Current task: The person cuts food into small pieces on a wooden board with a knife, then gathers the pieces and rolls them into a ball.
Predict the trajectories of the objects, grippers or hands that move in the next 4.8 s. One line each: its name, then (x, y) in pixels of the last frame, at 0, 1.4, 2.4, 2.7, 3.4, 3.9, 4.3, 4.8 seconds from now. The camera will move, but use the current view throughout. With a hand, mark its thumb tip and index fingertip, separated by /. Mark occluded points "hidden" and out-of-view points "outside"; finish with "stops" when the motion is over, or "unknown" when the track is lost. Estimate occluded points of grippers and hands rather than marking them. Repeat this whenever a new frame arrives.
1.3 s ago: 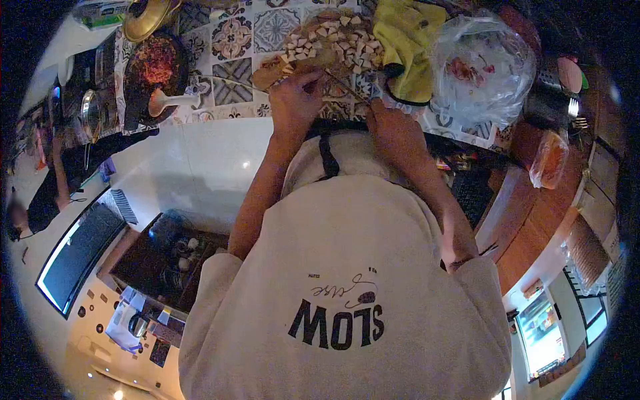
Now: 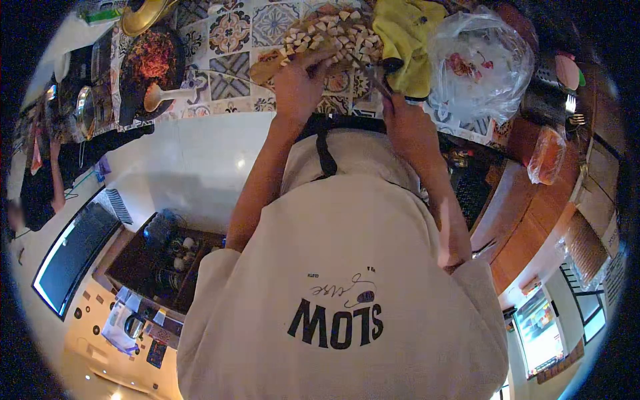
kitchen knife with black handle: (376, 82) (376, 93) (364, 79) (374, 82) (377, 88) (362, 81) (355, 85) (353, 84)
pile of pale chopped food pieces: (333, 35) (333, 35) (333, 35) (333, 35) (349, 38) (335, 35) stops
left hand: (328, 64)/(323, 57) (324, 53)/(314, 48) (323, 69)/(322, 62) (318, 67)/(314, 61) (327, 35)/(332, 25) (326, 63)/(320, 54) (316, 71)/(316, 64) (313, 73)/(315, 66)
right hand: (386, 104)/(395, 104) (386, 111)/(395, 112) (369, 102)/(375, 98) (380, 107)/(389, 102) (384, 107)/(394, 108) (370, 98)/(379, 98) (365, 100)/(375, 100) (365, 100)/(375, 100)

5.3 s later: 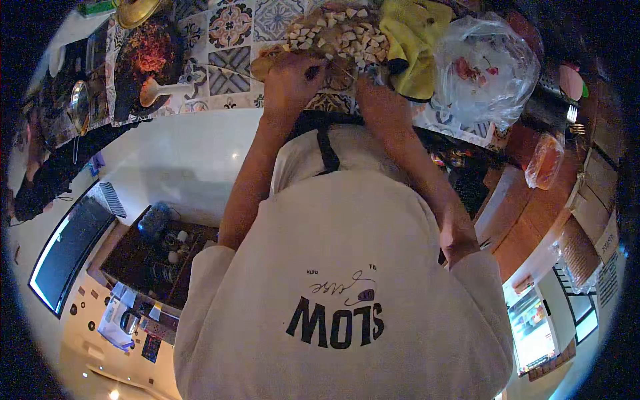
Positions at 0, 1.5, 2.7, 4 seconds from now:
kitchen knife with black handle: (358, 76) (376, 90) (355, 81) (370, 89)
pile of pale chopped food pieces: (341, 34) (358, 36) (342, 36) (354, 36)
left hand: (322, 69)/(318, 63) (336, 26)/(337, 14) (322, 69)/(320, 62) (332, 35)/(332, 22)
right hand: (364, 92)/(370, 90) (385, 108)/(391, 105) (366, 98)/(373, 94) (382, 109)/(391, 107)

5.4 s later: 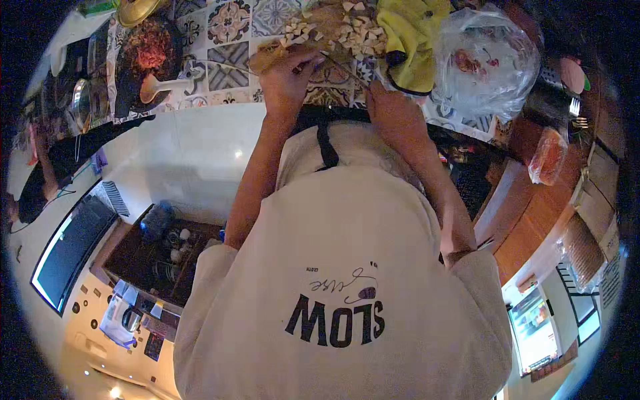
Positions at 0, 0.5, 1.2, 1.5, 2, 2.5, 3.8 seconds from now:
kitchen knife with black handle: (358, 79) (353, 75) (356, 78) (352, 79) (370, 73) (374, 87) (364, 80)
pile of pale chopped food pieces: (341, 31) (341, 31) (341, 31) (341, 31) (341, 31) (358, 34) (338, 32)
left hand: (316, 61)/(311, 54) (319, 58)/(315, 52) (313, 62)/(308, 58) (313, 62)/(308, 59) (311, 56)/(309, 50) (344, 32)/(355, 21) (316, 60)/(311, 53)
right hand: (367, 95)/(377, 94) (364, 89)/(371, 85) (364, 94)/(374, 91) (363, 94)/(373, 92) (375, 97)/(383, 94) (387, 108)/(396, 108) (372, 92)/(380, 93)

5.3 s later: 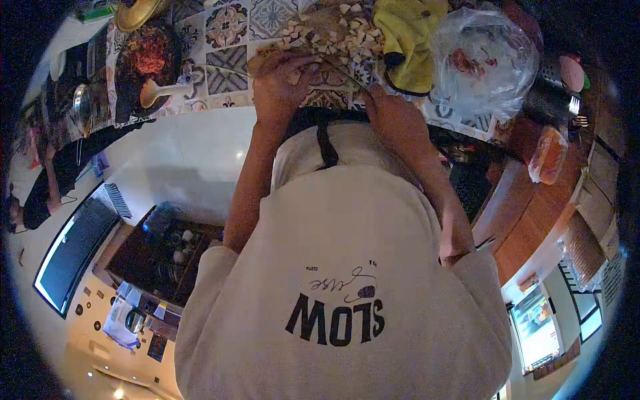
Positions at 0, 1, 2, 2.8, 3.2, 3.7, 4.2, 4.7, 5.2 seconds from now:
kitchen knife with black handle: (358, 83) (369, 78) (394, 69) (401, 61) (408, 37) (416, 24) (418, 45) stops
yellow cloth: (407, 42) (407, 42) (407, 42) (407, 42) (414, 22) (413, 13) (422, 27) stops
pile of pale chopped food pieces: (336, 34) (336, 34) (336, 34) (345, 38) (348, 36) (340, 33) (345, 32) (339, 33) (321, 31)
left hand: (313, 65)/(311, 56) (311, 64)/(308, 58) (285, 64)/(278, 46) (354, 68)/(312, 11) (355, 71)/(315, 11) (340, 64)/(318, 8) (340, 64)/(349, 38) (312, 36)/(315, 19) (284, 28)/(284, 15)
right hand: (367, 100)/(377, 96) (377, 93)/(384, 92) (393, 88)/(402, 87) (394, 84)/(403, 84) (405, 51)/(424, 42) (411, 30)/(433, 16) (378, 58)/(373, 33) (377, 48)/(379, 38) (363, 21)/outside

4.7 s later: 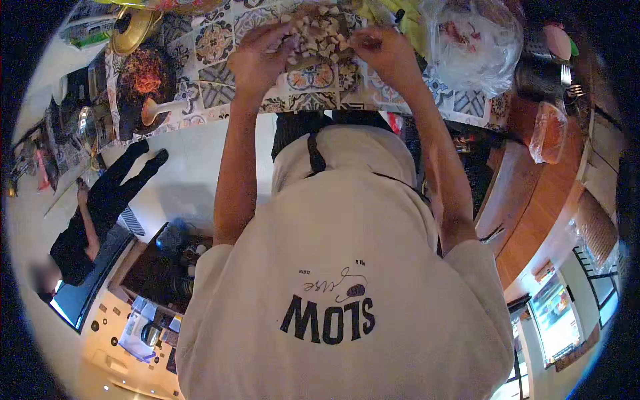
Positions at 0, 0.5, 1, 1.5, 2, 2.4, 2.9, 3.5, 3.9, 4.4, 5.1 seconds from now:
pile of pale chopped food pieces: (319, 36) (302, 37) (310, 38) (319, 39) (313, 36) (300, 38) stops
left hand: (290, 42)/(291, 26) (265, 39)/(263, 26) (288, 26)/(281, 20) (298, 26)/(293, 17) (286, 23)/(282, 12) (279, 77)/(275, 66) (277, 79)/(272, 66) (275, 73)/(268, 63) (273, 75)/(265, 65) (271, 73)/(264, 63) (276, 69)/(268, 61)
right hand: (356, 45)/(357, 36) (338, 21)/(336, 0) (337, 33)/(342, 14) (372, 46)/(378, 27) (347, 83)/(343, 61) (344, 96)/(331, 76) (331, 94)/(324, 82) (321, 91)/(315, 78) (318, 86)/(317, 78) (311, 91)/(296, 78) (328, 95)/(323, 86)

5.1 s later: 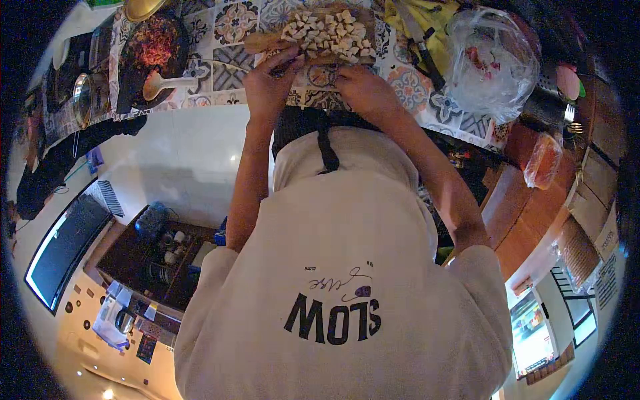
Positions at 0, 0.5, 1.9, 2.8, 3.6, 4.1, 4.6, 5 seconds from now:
kitchen knife with black handle: (421, 47) (421, 47) (421, 47) (405, 51) (336, 76) (366, 71) (384, 59) (398, 66)
pile of pale chopped food pieces: (328, 34) (328, 34) (328, 34) (328, 34) (328, 34) (328, 34) (339, 37) (345, 35)
left hand: (301, 62)/(294, 52) (300, 61)/(294, 52) (299, 61)/(295, 52) (301, 62)/(294, 58) (304, 64)/(297, 58) (297, 57)/(287, 45) (332, 49)/(323, 20) (360, 32)/(348, 25)
right hand: (346, 96)/(342, 87) (341, 53)/(340, 42) (349, 37)/(346, 23) (399, 69)/(409, 61) (343, 95)/(348, 87) (374, 91)/(380, 88) (389, 78)/(394, 79) (400, 89)/(404, 92)

